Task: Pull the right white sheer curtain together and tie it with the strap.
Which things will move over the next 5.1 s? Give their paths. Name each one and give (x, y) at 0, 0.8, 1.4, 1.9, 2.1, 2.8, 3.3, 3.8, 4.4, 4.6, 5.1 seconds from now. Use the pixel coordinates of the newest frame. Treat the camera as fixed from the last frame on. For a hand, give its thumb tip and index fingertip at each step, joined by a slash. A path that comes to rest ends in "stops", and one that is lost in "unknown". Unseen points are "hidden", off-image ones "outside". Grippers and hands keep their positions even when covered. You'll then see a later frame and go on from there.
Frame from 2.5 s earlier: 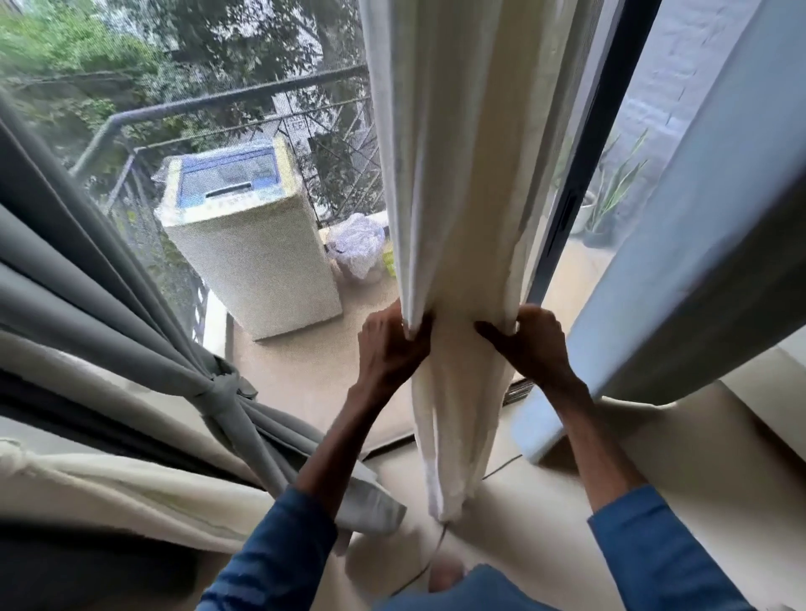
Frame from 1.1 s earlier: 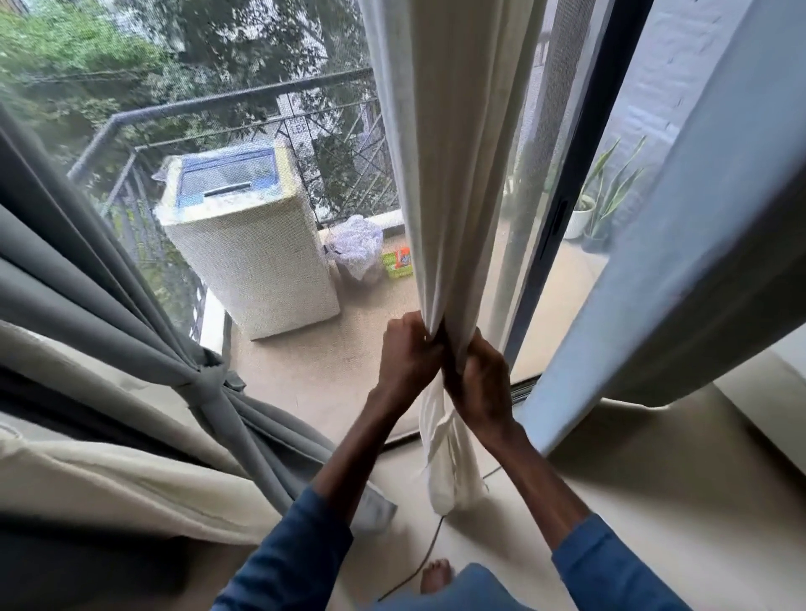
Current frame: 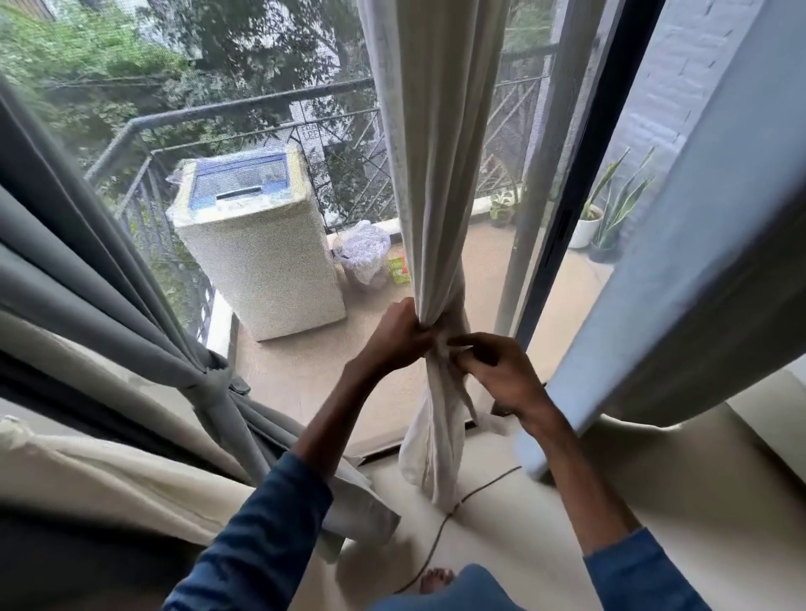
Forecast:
white sheer curtain: (437, 252) (430, 256) (427, 253) (436, 267) (431, 267) (434, 272) (429, 270) (443, 269) (427, 268) (426, 268) (427, 255)
white fabric tie strap: (456, 365) (485, 397) (510, 347) (456, 379) (456, 383) (470, 379) (497, 361) (499, 319) (442, 359) (422, 400) (431, 366)
left hand: (433, 323)/(422, 327) (425, 326)/(412, 333) (422, 344)/(411, 338) (431, 350)/(414, 357) (425, 350)/(410, 355) (429, 350)/(416, 361) (428, 352)/(409, 361) (439, 362)/(420, 368) (418, 353)/(425, 345) (408, 354)/(401, 347) (424, 327)/(418, 326)
right hand: (457, 354)/(452, 344) (475, 351)/(469, 347) (486, 345)/(477, 339) (457, 391)/(454, 404) (447, 400)/(436, 394) (473, 373)/(470, 375) (478, 378)/(482, 363) (483, 321)/(486, 310) (411, 386)/(433, 382) (452, 349)/(446, 343) (420, 365)/(429, 354)

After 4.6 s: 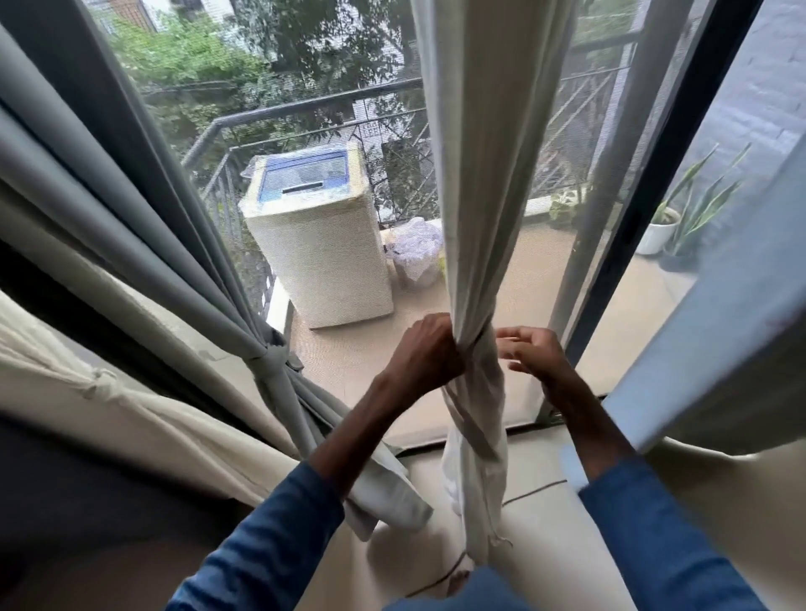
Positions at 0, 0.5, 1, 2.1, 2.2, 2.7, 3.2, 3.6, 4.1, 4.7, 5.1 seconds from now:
white sheer curtain: (479, 265) (490, 247) (479, 241) (430, 248) (437, 252) (497, 274) (481, 280) (466, 289) (468, 287) (444, 284) (426, 283)
white fabric tie strap: (466, 397) (478, 363) (514, 388) (536, 362) (534, 355) (493, 381) (483, 388) (462, 394) (478, 380) (489, 363) (470, 353)
left hand: (455, 350)/(449, 342) (473, 324)/(467, 323) (479, 307)/(447, 287) (424, 304)/(413, 325) (433, 314)/(423, 331) (497, 369)/(484, 356) (484, 364)/(458, 376) (478, 339)/(438, 374) (483, 328)/(444, 363) (469, 343)/(453, 359) (460, 336)/(449, 363)
right hand: (499, 349)/(494, 342) (466, 361)/(476, 351) (502, 368)/(494, 360) (537, 367)/(532, 363) (536, 359)/(532, 354) (484, 362)/(473, 353) (475, 382)/(460, 384) (489, 355)/(487, 359) (461, 403)/(470, 382) (488, 366)/(501, 346) (466, 361)/(483, 336)

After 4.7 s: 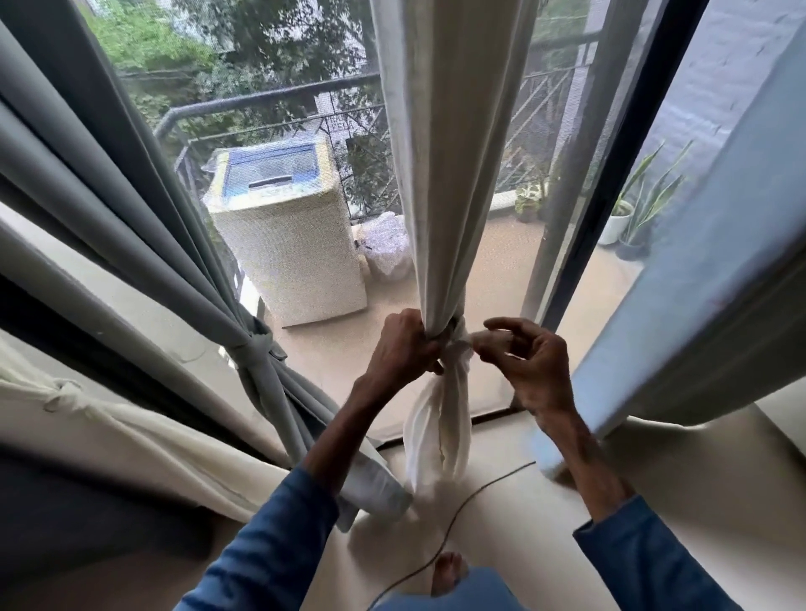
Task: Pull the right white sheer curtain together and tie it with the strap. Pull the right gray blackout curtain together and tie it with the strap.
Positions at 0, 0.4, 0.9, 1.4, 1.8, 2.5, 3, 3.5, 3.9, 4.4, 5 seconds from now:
white sheer curtain: (445, 258) (428, 257) (432, 255) (435, 249) (444, 243) (443, 240) (443, 233) (487, 175) stops
white fabric tie strap: (476, 343) (459, 334) (452, 335) (450, 333) (450, 332) (453, 333) (456, 326) (456, 304) (456, 287) hidden hidden
left hand: (455, 325)/(440, 343) (447, 319)/(436, 346) (436, 320)/(437, 346) (436, 319)/(433, 342) (450, 309)/(434, 339) (433, 325)/(429, 340) (439, 310)/(432, 330) (499, 302)/(491, 334) (611, 275)/(610, 288) outside outside
right hand: (475, 346)/(486, 327) (454, 341)/(470, 317) (466, 334)/(460, 316) (460, 344)/(446, 321) (461, 350)/(449, 328) (469, 371)/(460, 347) (478, 340)/(451, 309) (506, 345)/(502, 306) (623, 302)/(620, 278) outside outside

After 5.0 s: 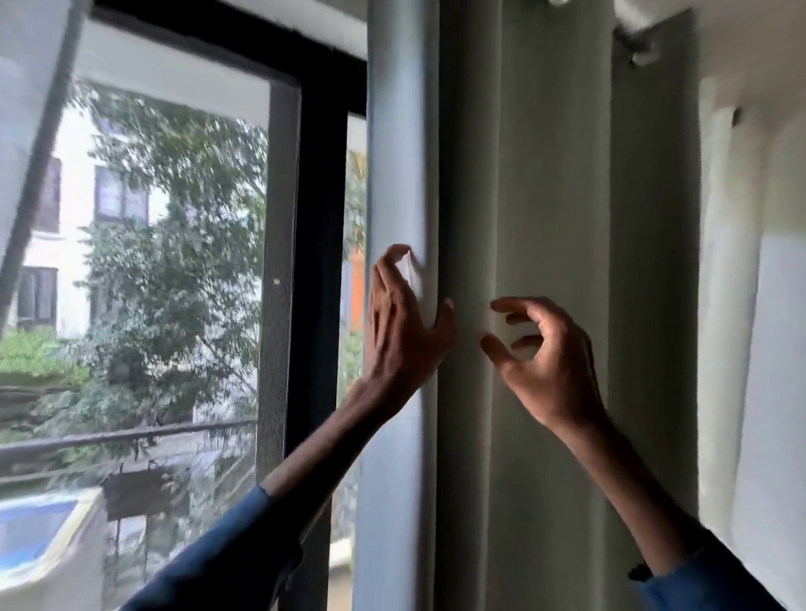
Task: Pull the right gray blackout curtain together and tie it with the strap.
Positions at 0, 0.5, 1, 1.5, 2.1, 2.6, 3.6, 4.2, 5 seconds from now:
gray blackout curtain: (523, 302) (509, 195) (548, 183) (585, 188) (522, 164) (563, 178) (553, 188) (543, 190) (545, 197)
left hand: (446, 305)/(409, 257) (432, 140)/(392, 84) (502, 87)/(486, 81) (536, 119)/(519, 115) (440, 48)/(433, 21) (511, 53)/(484, 75) (488, 64)/(472, 85) (501, 71)/(484, 70) (481, 89)/(501, 34)
right hand: (483, 339)/(495, 306) (445, 147)/(486, 122) (520, 116)/(522, 117) (572, 116)/(579, 129) (456, 44)/(459, 38) (504, 94)/(502, 96) (577, 114)/(584, 118) (506, 109)/(530, 114) (514, 96)/(524, 118)

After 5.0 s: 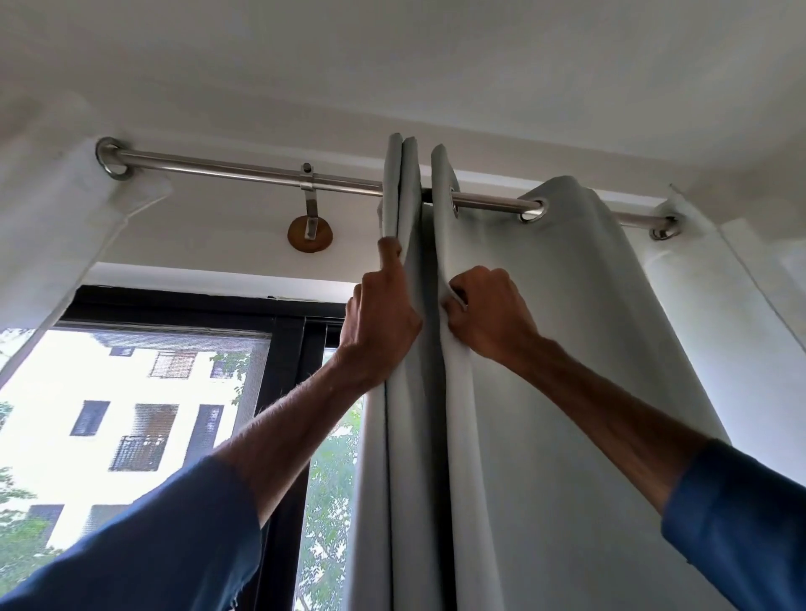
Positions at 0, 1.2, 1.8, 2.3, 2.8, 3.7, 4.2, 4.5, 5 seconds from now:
gray blackout curtain: (523, 403) (522, 403) (522, 391) (496, 392) (428, 385) (446, 389) (436, 414) (434, 421) (441, 430)
left hand: (397, 302)/(398, 252) (437, 248)/(414, 263) (419, 273)/(393, 248) (415, 267)/(394, 251) (398, 289)/(386, 288) (409, 319)/(396, 303) (421, 353)/(414, 341) (422, 372)/(419, 354) (447, 371)/(442, 340)
right hand: (450, 296)/(467, 315) (435, 294)/(433, 306) (541, 295)/(612, 300) (519, 291)/(523, 286) (409, 296)/(410, 291) (466, 351)/(481, 349) (449, 383)/(456, 386) (454, 389)/(447, 378) (448, 415)/(440, 399)

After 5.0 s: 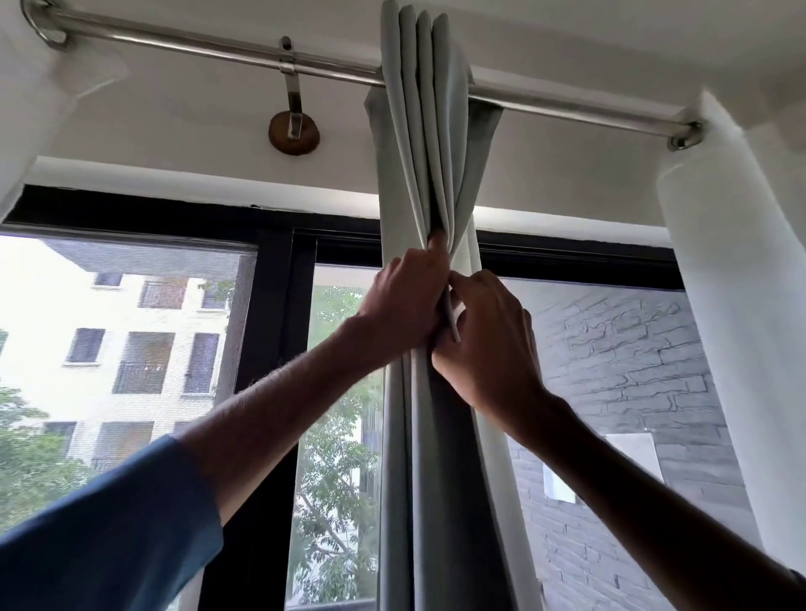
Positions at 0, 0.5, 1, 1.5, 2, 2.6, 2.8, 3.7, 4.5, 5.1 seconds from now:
gray blackout curtain: (438, 334) (447, 334) (450, 342) (439, 335) (430, 341) (476, 434) (482, 505) outside outside outside
left hand: (446, 277)/(442, 245) (434, 262)/(427, 286) (423, 290)/(418, 286) (417, 282)/(425, 258) (416, 289)/(424, 261) (450, 409)/(414, 343) (451, 441)/(426, 401) outside outside outside
right hand: (446, 319)/(438, 302) (418, 344)/(410, 302) (471, 309)/(475, 292) (462, 271)/(424, 285) (457, 281)/(420, 293) (475, 418)/(484, 406) (473, 476)/(490, 448) outside outside outside

